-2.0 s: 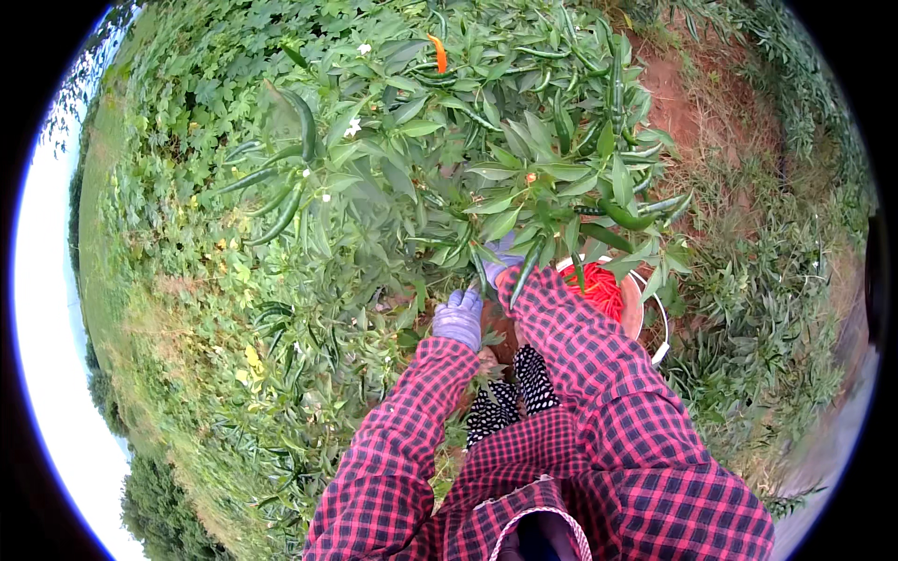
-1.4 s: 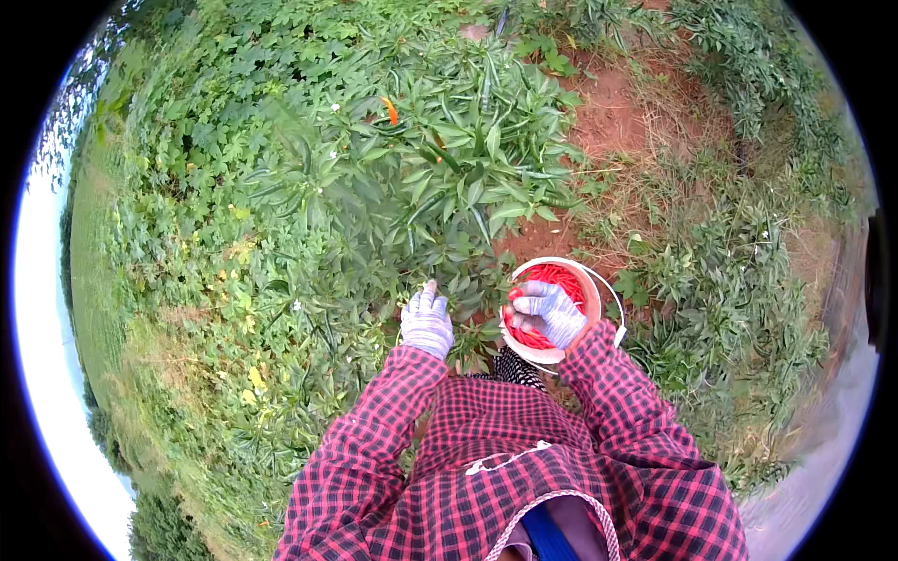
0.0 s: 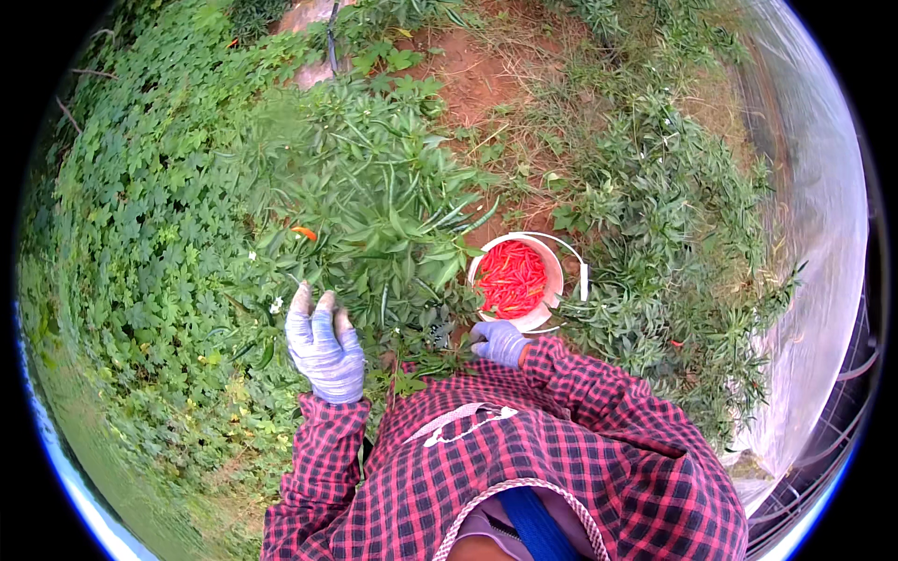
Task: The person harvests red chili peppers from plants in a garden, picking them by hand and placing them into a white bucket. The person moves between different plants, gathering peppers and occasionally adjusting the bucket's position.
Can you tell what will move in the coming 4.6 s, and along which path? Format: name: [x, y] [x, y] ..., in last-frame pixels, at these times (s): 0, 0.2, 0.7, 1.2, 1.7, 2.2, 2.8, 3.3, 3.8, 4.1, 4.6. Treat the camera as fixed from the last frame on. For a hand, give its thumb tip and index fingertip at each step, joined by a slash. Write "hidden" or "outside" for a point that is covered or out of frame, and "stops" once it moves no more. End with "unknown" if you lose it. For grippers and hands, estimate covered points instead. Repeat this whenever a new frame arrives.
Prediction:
white bucket of red chilies: [515, 282] [515, 282] [498, 279] [513, 280] [510, 273] [520, 161] [526, 72] [537, 41] [491, 15] outside outside
left hand: [339, 312]/[330, 297] [489, 328]/[492, 316] [495, 366]/[496, 356] [513, 342]/[509, 328] [487, 222]/[482, 204] [470, 193]/[467, 179] [384, 145]/[377, 161] [499, 29]/[487, 34] outside outside outside/[355, 1]
right hand: [475, 348]/[476, 341] [522, 288]/[527, 278] [541, 286]/[543, 287] [516, 283]/[521, 285] [517, 285]/[524, 291] [577, 158]/[581, 167] [564, 60]/[571, 64] [558, 35]/[567, 38] [520, 3]/[526, 7] outside outside

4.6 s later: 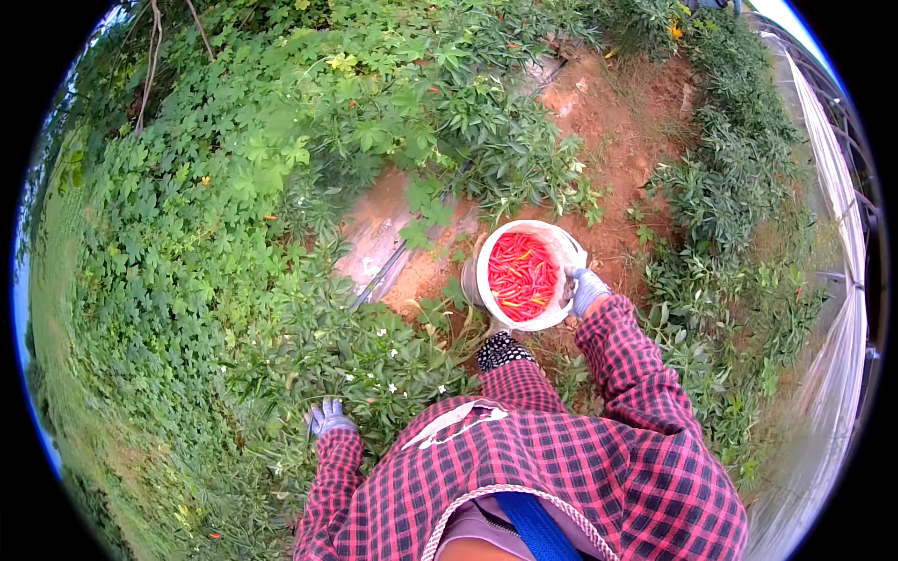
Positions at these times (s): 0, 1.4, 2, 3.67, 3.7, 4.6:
white bucket of red chilies: [525, 275] [538, 237] [538, 237] [538, 237] [538, 237] hidden
left hand: [350, 421]/[338, 401] [288, 215]/[286, 214] [302, 175]/[295, 174] [317, 187]/[316, 185] [316, 187]/[315, 184] [314, 160]/[310, 160]
right hand: [565, 270]/[568, 276] [417, 210]/[423, 209] [271, 162]/[269, 165] [278, 162]/[282, 165] [276, 162]/[280, 164] [296, 159]/[302, 162]

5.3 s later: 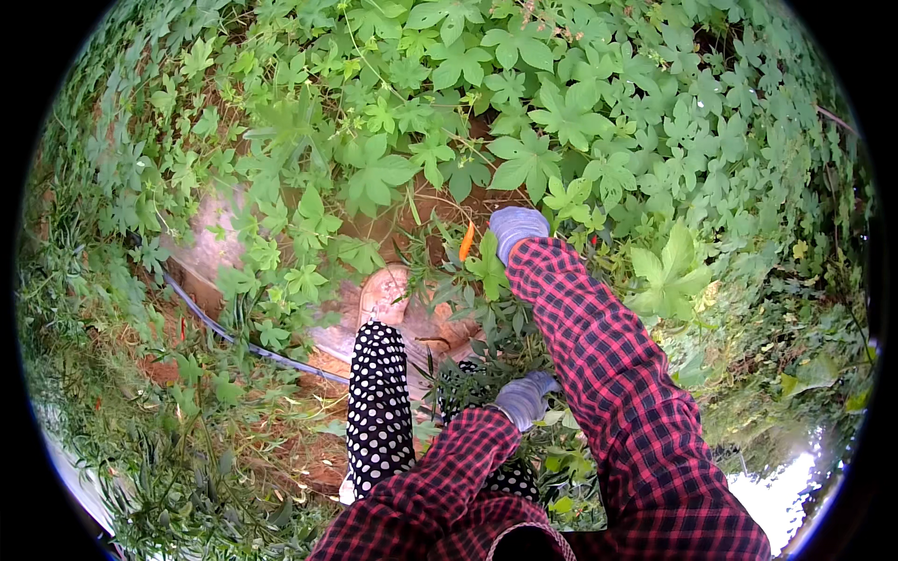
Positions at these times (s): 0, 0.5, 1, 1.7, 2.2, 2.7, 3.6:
bunch of red chili peppers: hidden [566, 250] [588, 253] [606, 256] hidden hidden [643, 301]
left hand: [543, 403]/[554, 386] [536, 397]/[543, 382] [537, 410]/[545, 395] [545, 348]/[538, 328] [616, 202]/[595, 194] [586, 224]/[569, 211] [547, 267]/[567, 271]
right hand: [499, 241]/[506, 230] [573, 236]/[560, 245] [592, 246]/[594, 239] [594, 258]/[588, 257] [569, 271]/[570, 260] [579, 286]/[585, 280] [622, 312]/[635, 293]

